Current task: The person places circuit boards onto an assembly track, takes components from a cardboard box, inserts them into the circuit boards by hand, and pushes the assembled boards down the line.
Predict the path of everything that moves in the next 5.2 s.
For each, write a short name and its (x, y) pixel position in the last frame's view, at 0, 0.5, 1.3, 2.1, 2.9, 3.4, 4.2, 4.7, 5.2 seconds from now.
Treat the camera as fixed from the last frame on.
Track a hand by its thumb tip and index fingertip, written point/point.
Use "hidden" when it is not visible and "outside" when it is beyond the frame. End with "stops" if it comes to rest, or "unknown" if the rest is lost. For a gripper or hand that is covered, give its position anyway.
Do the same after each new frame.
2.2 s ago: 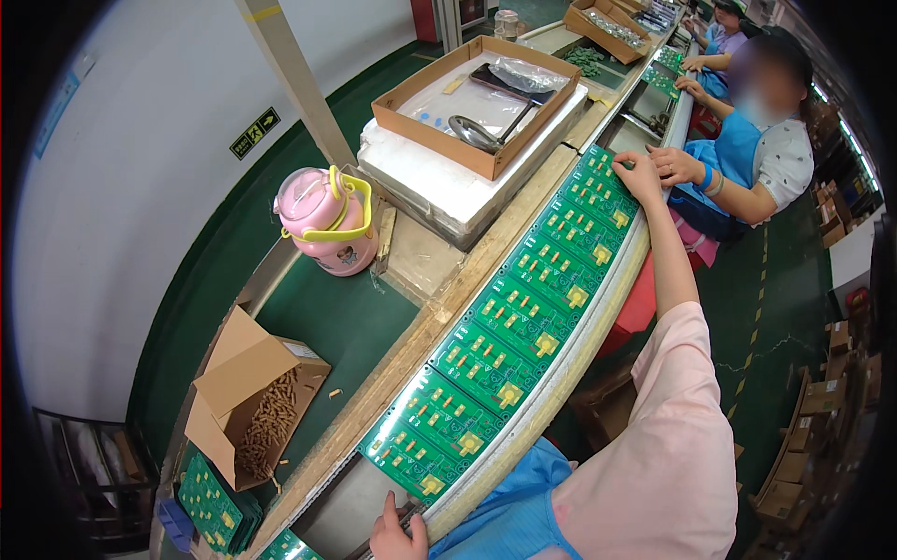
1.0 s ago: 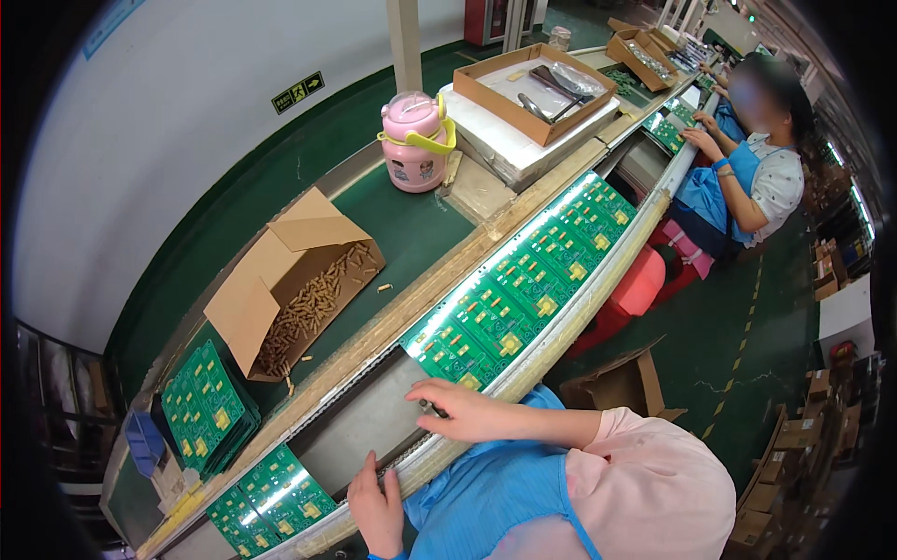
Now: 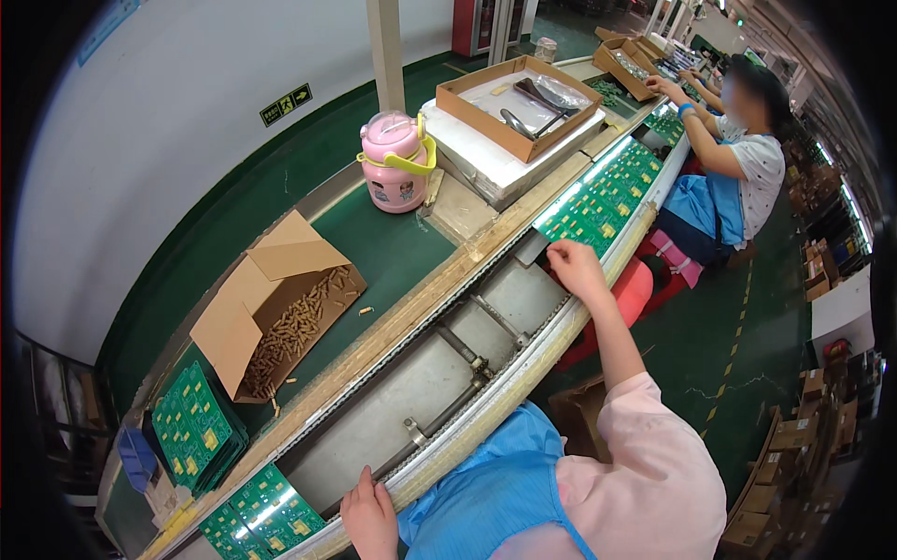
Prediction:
green circuit board panel: (262, 518) (262, 518) (368, 440) (423, 392) (426, 388) (425, 389) stops
green circuit board panel: hidden hidden (224, 545) (239, 533) (340, 463) (344, 459) (331, 464) stops
left hand: (383, 488)/(365, 469) (383, 494)/(368, 475) (365, 495)/(340, 478) (279, 526)/(262, 523) (319, 489)/(297, 487) (324, 487)/(313, 485) (297, 385)/(296, 377) (393, 374)/(392, 364) (405, 370)/(406, 364)
right hand: (550, 254)/(550, 251) (535, 283)/(541, 284) (463, 377)/(454, 349) (457, 368)/(458, 340) (461, 372)/(464, 337) (460, 374)/(465, 339) (391, 310)/(387, 307) (428, 342)/(416, 338) (438, 342)/(429, 337)

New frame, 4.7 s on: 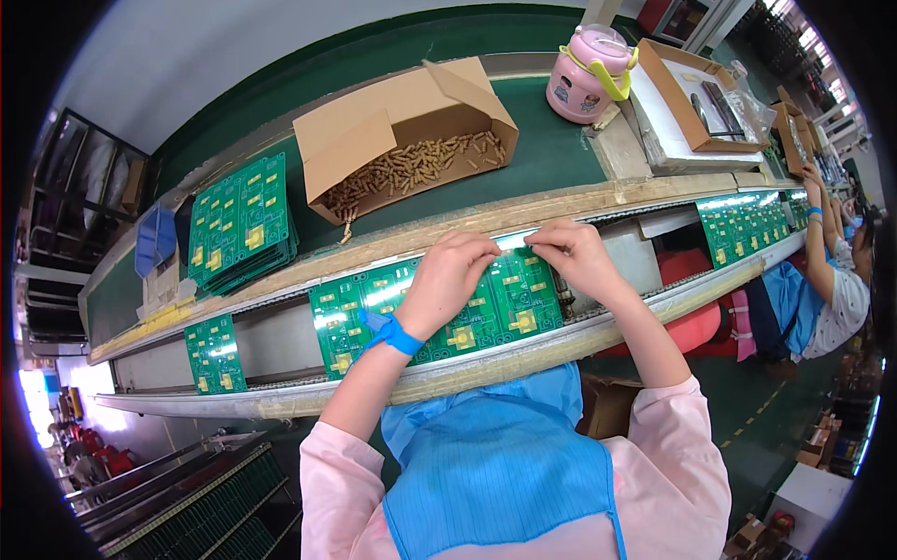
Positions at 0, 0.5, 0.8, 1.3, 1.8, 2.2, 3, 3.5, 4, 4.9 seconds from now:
left hand: (490, 259)/(494, 250) (500, 263)/(503, 258) (498, 263)/(501, 258) (504, 268)/(511, 258) (505, 271)/(506, 267) (400, 224)/(408, 200) (348, 242)/(352, 224) (383, 243)/(384, 232) (434, 273)/(438, 263) (444, 284)/(450, 275)
right hand: (536, 249)/(527, 238) (542, 255)/(536, 245) (541, 257)/(534, 248) (544, 259)/(538, 249) (544, 265)/(540, 257) (545, 269)/(539, 261) (544, 276)/(540, 271) (495, 185)/(486, 172) (496, 192)/(493, 185) (487, 234)/(483, 228)

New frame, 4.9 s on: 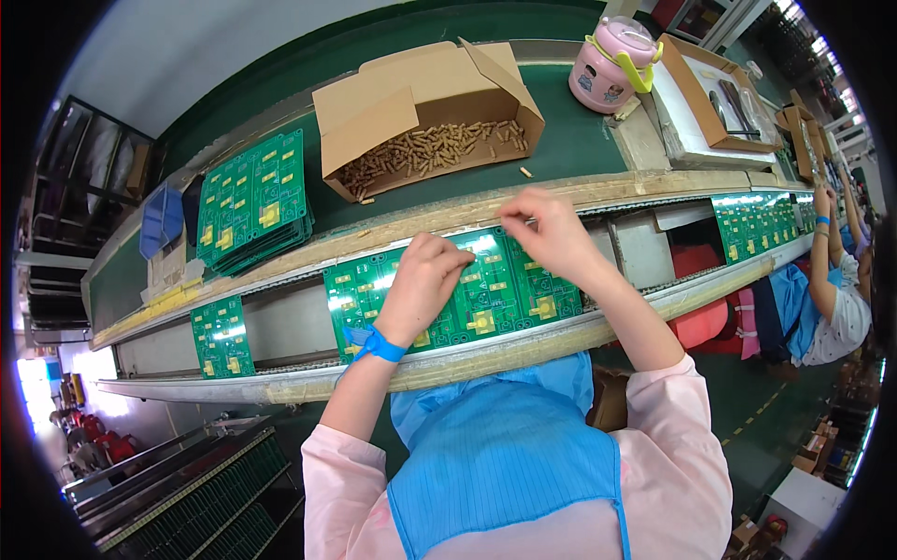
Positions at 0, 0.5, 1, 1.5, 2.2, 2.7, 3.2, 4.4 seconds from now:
green circuit board panel: (514, 277) (514, 277) (514, 277) (514, 277) (514, 277) (546, 269) stops
green circuit board panel: (388, 302) (388, 302) (388, 302) (388, 302) (388, 302) (425, 297) stops
left hand: (463, 268)/(469, 258) (466, 268)/(470, 262) (353, 238)/(349, 225) (355, 239)/(357, 224) (366, 239)/(364, 232) (411, 268)/(412, 258) (439, 266)/(440, 257) (404, 188)/(407, 160)
right hand: (509, 218)/(504, 212) (510, 265)/(501, 260) (504, 265)/(499, 260) (504, 275)/(500, 272) (517, 313)/(514, 307) (466, 368)/(454, 334) (536, 169)/(540, 153) (486, 270)/(479, 266)

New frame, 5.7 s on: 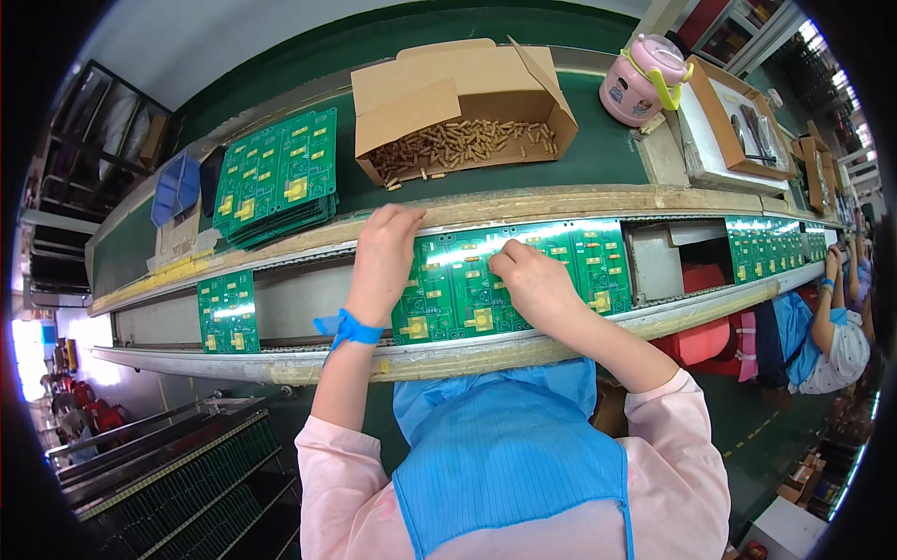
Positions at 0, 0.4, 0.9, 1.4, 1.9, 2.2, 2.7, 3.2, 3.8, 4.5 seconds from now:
green circuit board panel: (569, 272) (569, 272) (569, 272) (569, 272) (569, 272) (569, 272) (586, 269) (691, 256) (724, 246) (695, 262)
green circuit board panel: (450, 286) (450, 286) (450, 286) (450, 286) (450, 286) (450, 286) (456, 280) (591, 262) (646, 253) (628, 266)
left hand: (417, 226)/(419, 215) (399, 268)/(403, 262) (398, 269)/(402, 262) (407, 271)/(411, 263) (408, 270)/(412, 266) (408, 270)/(409, 252) (375, 259)/(345, 221) (368, 264)/(335, 221) (371, 268)/(337, 224) (272, 330)/(250, 308)
right hand: (506, 272)/(501, 269) (500, 166)/(503, 152) (501, 166)/(499, 161) (446, 258)/(441, 255) (441, 279)/(437, 275) (449, 288)/(442, 282) (395, 361)/(387, 321) (511, 322)/(515, 301) (590, 289)/(591, 286) (520, 338)/(509, 320)

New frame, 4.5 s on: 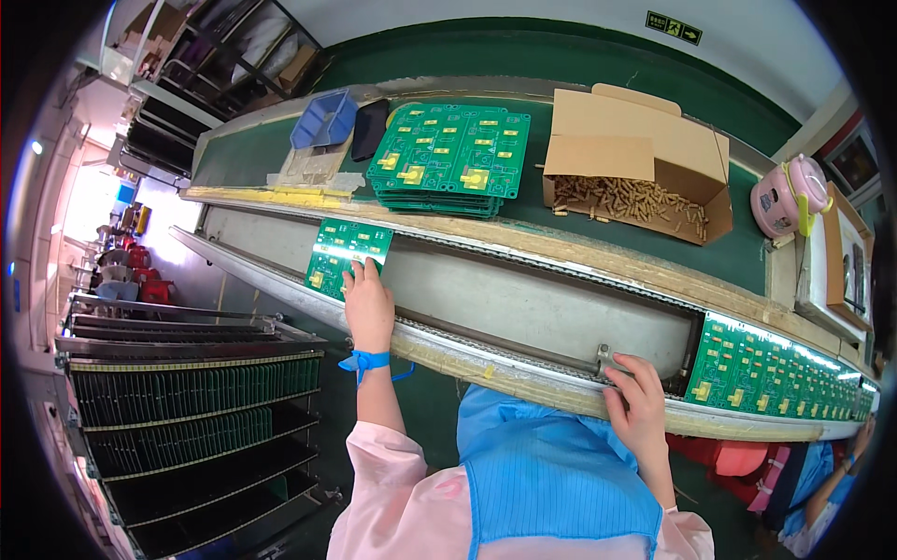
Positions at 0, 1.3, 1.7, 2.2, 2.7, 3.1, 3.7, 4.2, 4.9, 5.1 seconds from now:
green circuit board panel: (348, 260) (602, 329) stops
batch of green circuit boards: (451, 150) (451, 150) (457, 146) (443, 139) (421, 134) (416, 126) (419, 134) (396, 172) (442, 283) (446, 282)
left hand: (381, 289)/(367, 260) (398, 190)/(392, 172) (390, 145)/(397, 152) (394, 157)/(402, 153) (387, 149)/(387, 140) (394, 149)/(369, 122) (377, 144)/(354, 120) (343, 182)/(343, 154) (412, 260)/(419, 259) (412, 257)/(419, 256)
right hand: (611, 392)/(611, 373) (567, 288)/(586, 241) (487, 143)/(507, 143) (460, 114)/(480, 117) (444, 124)/(454, 112) (456, 129)/(467, 86) (464, 131)/(481, 99) (438, 176)/(463, 143) (470, 279)/(480, 278) (471, 279)/(484, 278)

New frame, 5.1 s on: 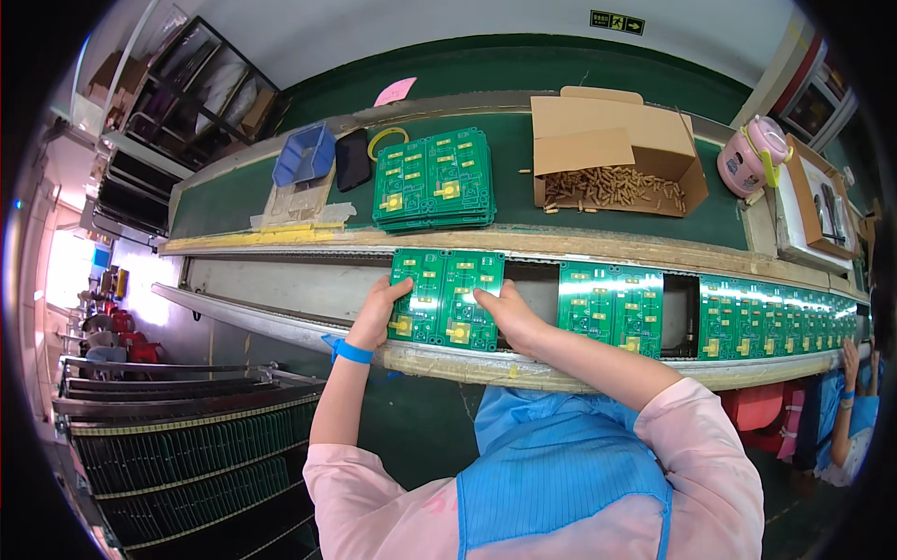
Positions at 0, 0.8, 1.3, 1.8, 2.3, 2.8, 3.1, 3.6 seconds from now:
batch of green circuit boards: (446, 298) (359, 288) stops
green circuit board panel: hidden (286, 263) (483, 311) (491, 309) (502, 305) stops
left hand: (408, 280)/(413, 279) (254, 261)/(262, 257) (452, 296)/(454, 286) (462, 294)/(438, 266) (551, 229)/(559, 205) (577, 212)/(564, 209) (565, 208)/(556, 210) (604, 249)/(607, 236)
right hand: (470, 291)/(480, 289) (617, 376)/(607, 361) (623, 370)/(623, 346) (635, 357)/(632, 339) (652, 223)/(646, 213) (654, 296)/(650, 289) (656, 303)/(652, 297) (654, 309)/(651, 302)

